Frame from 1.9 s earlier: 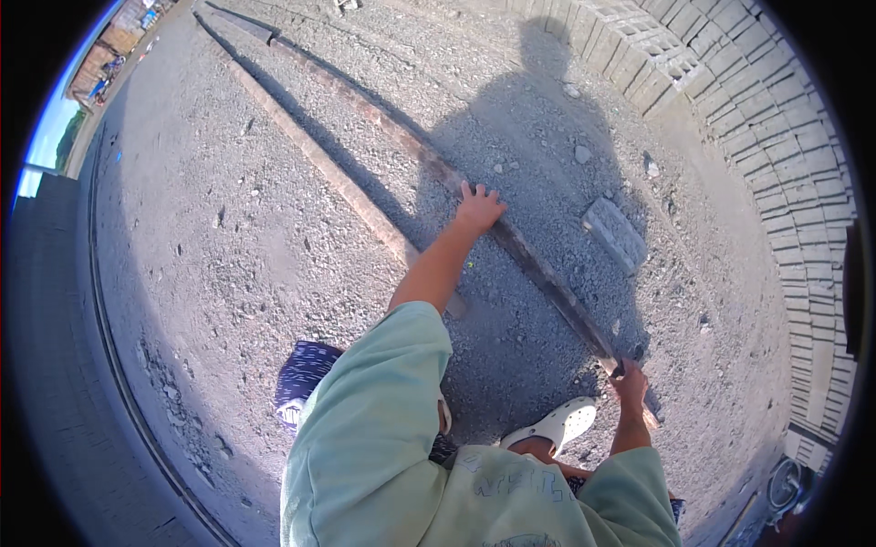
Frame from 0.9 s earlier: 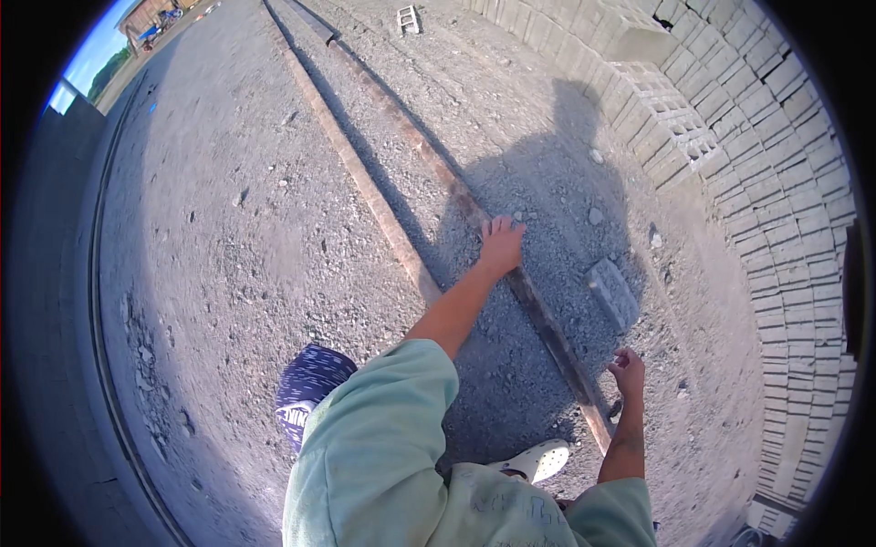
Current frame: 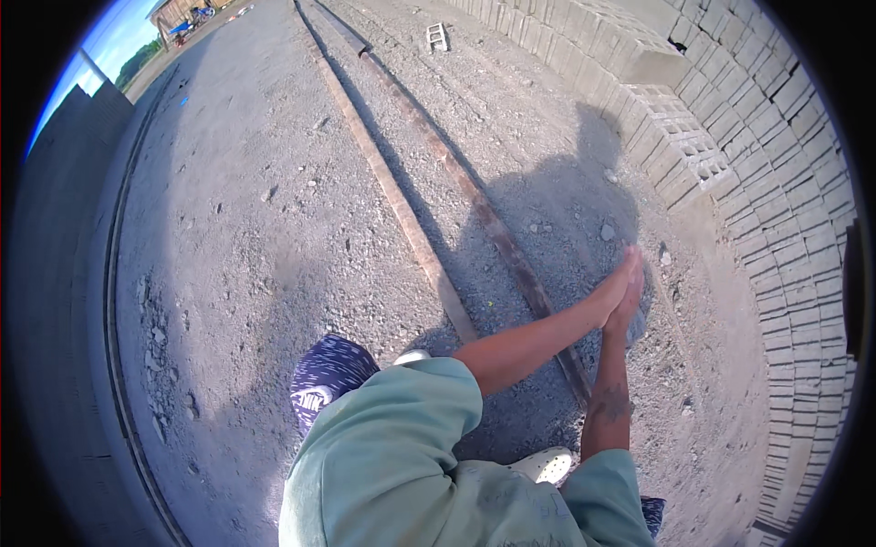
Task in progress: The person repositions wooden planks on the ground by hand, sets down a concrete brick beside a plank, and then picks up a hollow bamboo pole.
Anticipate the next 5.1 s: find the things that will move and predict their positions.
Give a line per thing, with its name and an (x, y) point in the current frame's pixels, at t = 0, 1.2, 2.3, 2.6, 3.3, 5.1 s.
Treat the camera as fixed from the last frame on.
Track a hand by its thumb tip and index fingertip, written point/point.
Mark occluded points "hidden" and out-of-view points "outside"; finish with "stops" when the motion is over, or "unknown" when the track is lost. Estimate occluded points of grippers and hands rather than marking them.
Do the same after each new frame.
dark reddish-brown long wooden plank: (465, 183) (469, 184) (460, 179) (451, 175) (477, 203) (477, 203)
left hand: (622, 248)/(635, 265) (455, 281)/(417, 264) (454, 285)/(419, 275) (454, 276)/(418, 268) (615, 288)/(607, 253) (585, 210)/(627, 210)
right hand: (645, 271)/(647, 248) (547, 341)/(565, 312) (548, 345)/(559, 320) (544, 341)/(560, 313) (609, 252)/(574, 238) (593, 241)/(586, 224)

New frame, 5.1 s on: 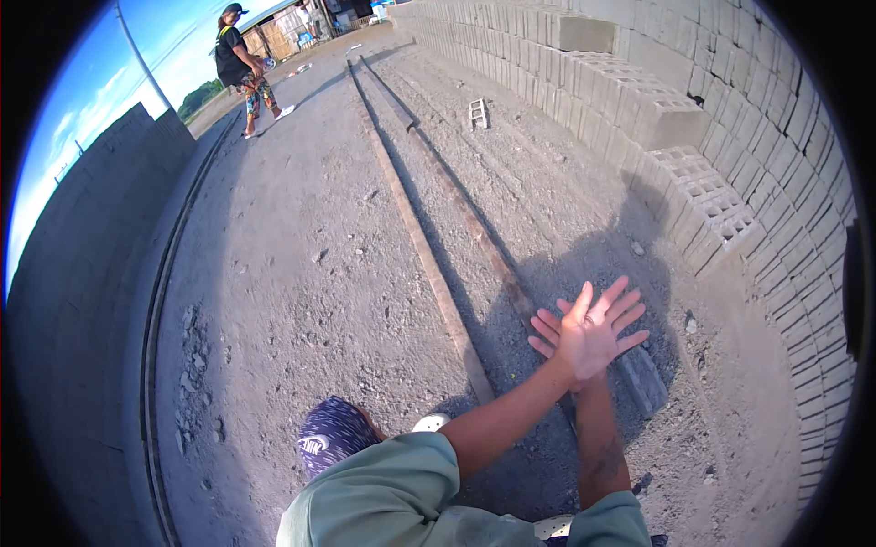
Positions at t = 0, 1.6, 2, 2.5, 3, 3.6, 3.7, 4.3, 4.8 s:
dark reddish-brown long wooden plank: (486, 243) (486, 243) (486, 243) (486, 243) (486, 243) (486, 243) (486, 243) (502, 281) (495, 279)
light tan long wooden plank: (419, 243) (419, 243) (419, 243) (419, 243) (419, 243) (419, 243) (419, 243) (432, 278) (433, 269)
left hand: (584, 286)/(627, 283) (607, 352)/(608, 348) (562, 396)/(560, 399) (566, 402)/(564, 402) (551, 383)/(550, 382) (475, 369)/(445, 358) (487, 375)/(457, 364) (490, 383)/(459, 373) (545, 364)/(545, 346)
right hand: (603, 314)/(597, 298) (650, 358)/(660, 352) (633, 407)/(665, 376) (633, 397)/(661, 375) (631, 396)/(660, 371) (568, 390)/(587, 368) (572, 393)/(590, 372) (565, 410)/(581, 394) (605, 434)/(620, 427)

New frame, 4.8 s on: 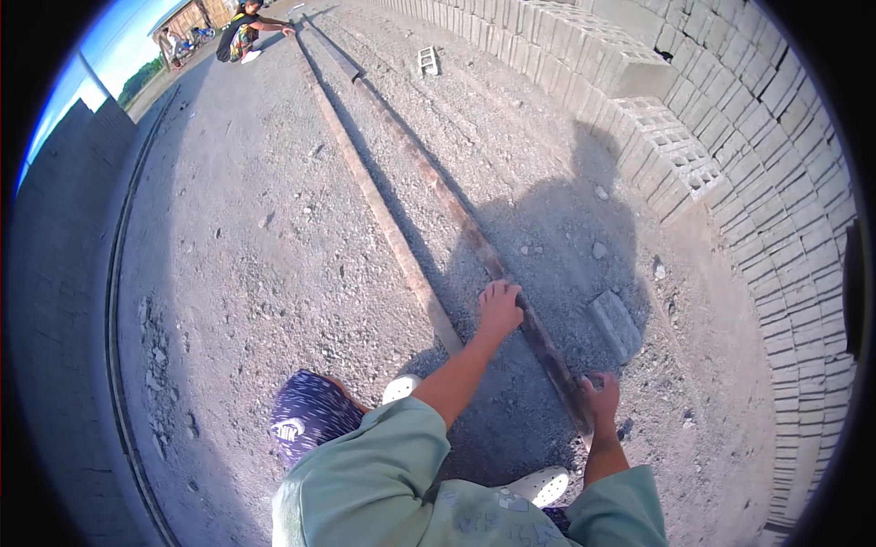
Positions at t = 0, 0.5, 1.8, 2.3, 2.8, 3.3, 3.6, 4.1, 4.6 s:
dark reddish-brown long wooden plank: (463, 220) (479, 231) (454, 224) (466, 216) (475, 230) (460, 214) (465, 217) (467, 213) (462, 209)
left hand: (519, 309)/(517, 290) (530, 317)/(540, 317) (515, 336)/(532, 332) (533, 324)/(538, 327) (531, 324)/(541, 322) (515, 326)/(531, 317) (521, 333)/(535, 322) (473, 284)/(462, 265) (365, 133)/(362, 114)
right hand: (584, 379)/(598, 372) (589, 431)/(604, 410) (574, 449)/(590, 431) (580, 442)/(596, 423) (577, 435)/(605, 404) (558, 402)/(573, 381) (558, 407)/(575, 385) (559, 332)/(568, 329) (527, 339)/(539, 321)

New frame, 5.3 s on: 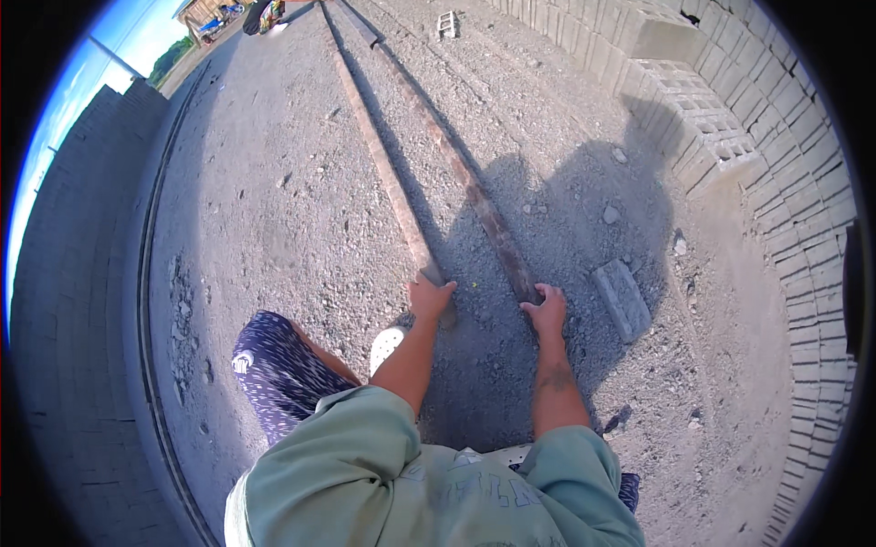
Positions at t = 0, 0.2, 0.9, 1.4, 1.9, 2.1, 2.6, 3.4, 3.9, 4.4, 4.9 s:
dark reddish-brown long wooden plank: (460, 178) (460, 180) (475, 189) (477, 204) stops
left hand: (451, 283)/(413, 271) (454, 299)/(414, 282) (440, 284)/(408, 279) (306, 97)/(369, 80) (251, 200)/(267, 227) (239, 360)/(235, 355) outside/(421, 530) outside/(460, 534) outside outside/(411, 543) (598, 353)/(583, 347)

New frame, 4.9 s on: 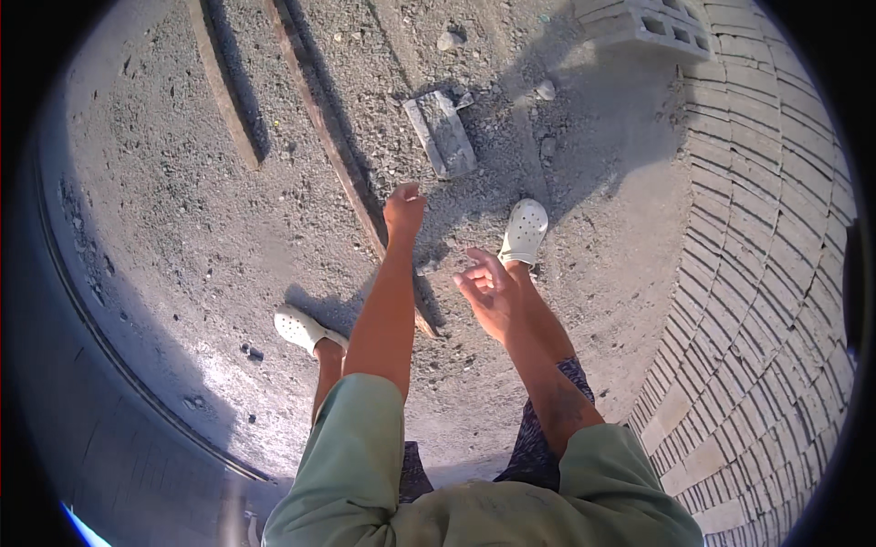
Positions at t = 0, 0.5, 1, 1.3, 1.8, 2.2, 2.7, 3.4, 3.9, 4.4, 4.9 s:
grey broken concrete brick: (439, 134) (461, 133) (454, 123) (470, 141) (399, 218) (298, 227) (303, 231) (276, 195) (284, 201) (282, 196) (276, 193)
left hand: (426, 194)/(414, 184) (447, 156)/(426, 162) (459, 155)/(436, 153) (451, 182)/(435, 162) (406, 243)/(394, 240) (324, 249)/(296, 237) (345, 236)/(296, 235) (322, 206)/(275, 203) (328, 209)/(280, 206) (324, 200)/(277, 200) (320, 196)/(274, 197)
right hand: (459, 282)/(469, 254) (538, 228)/(545, 210) (538, 207)/(545, 193) (523, 206)/(535, 187) (487, 220)/(498, 200) (450, 241)/(460, 217) (453, 237)/(466, 213) (453, 229)/(469, 208) (456, 231)/(470, 207) (450, 237)/(464, 211) (447, 242)/(461, 214)

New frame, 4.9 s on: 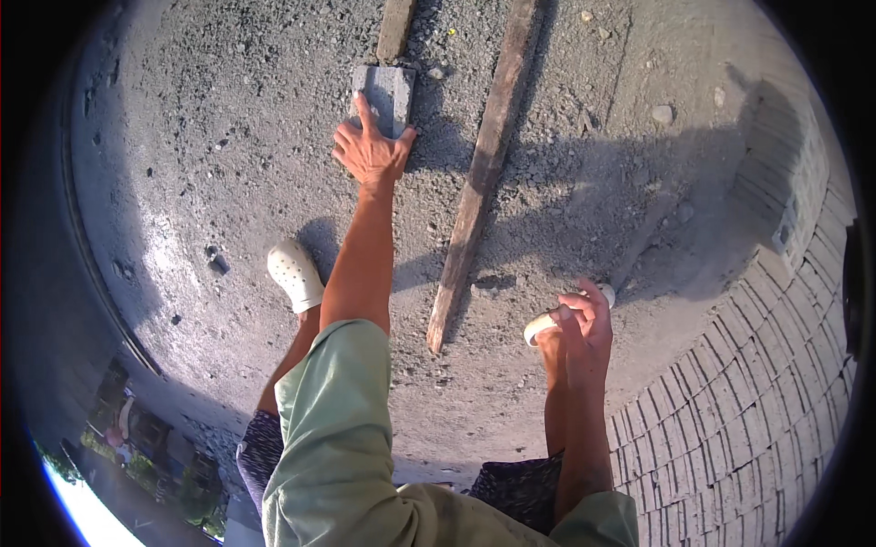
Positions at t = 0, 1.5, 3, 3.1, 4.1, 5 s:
grey broken concrete brick: (381, 101) (391, 129) (391, 129) (391, 129) hidden hidden
left hand: (410, 135)/(357, 99) (183, 415)/(168, 397) outside outside outside outside
right hand: (565, 310)/(581, 283) (584, 455)/(605, 448) outside outside outside (260, 502)/(263, 495)

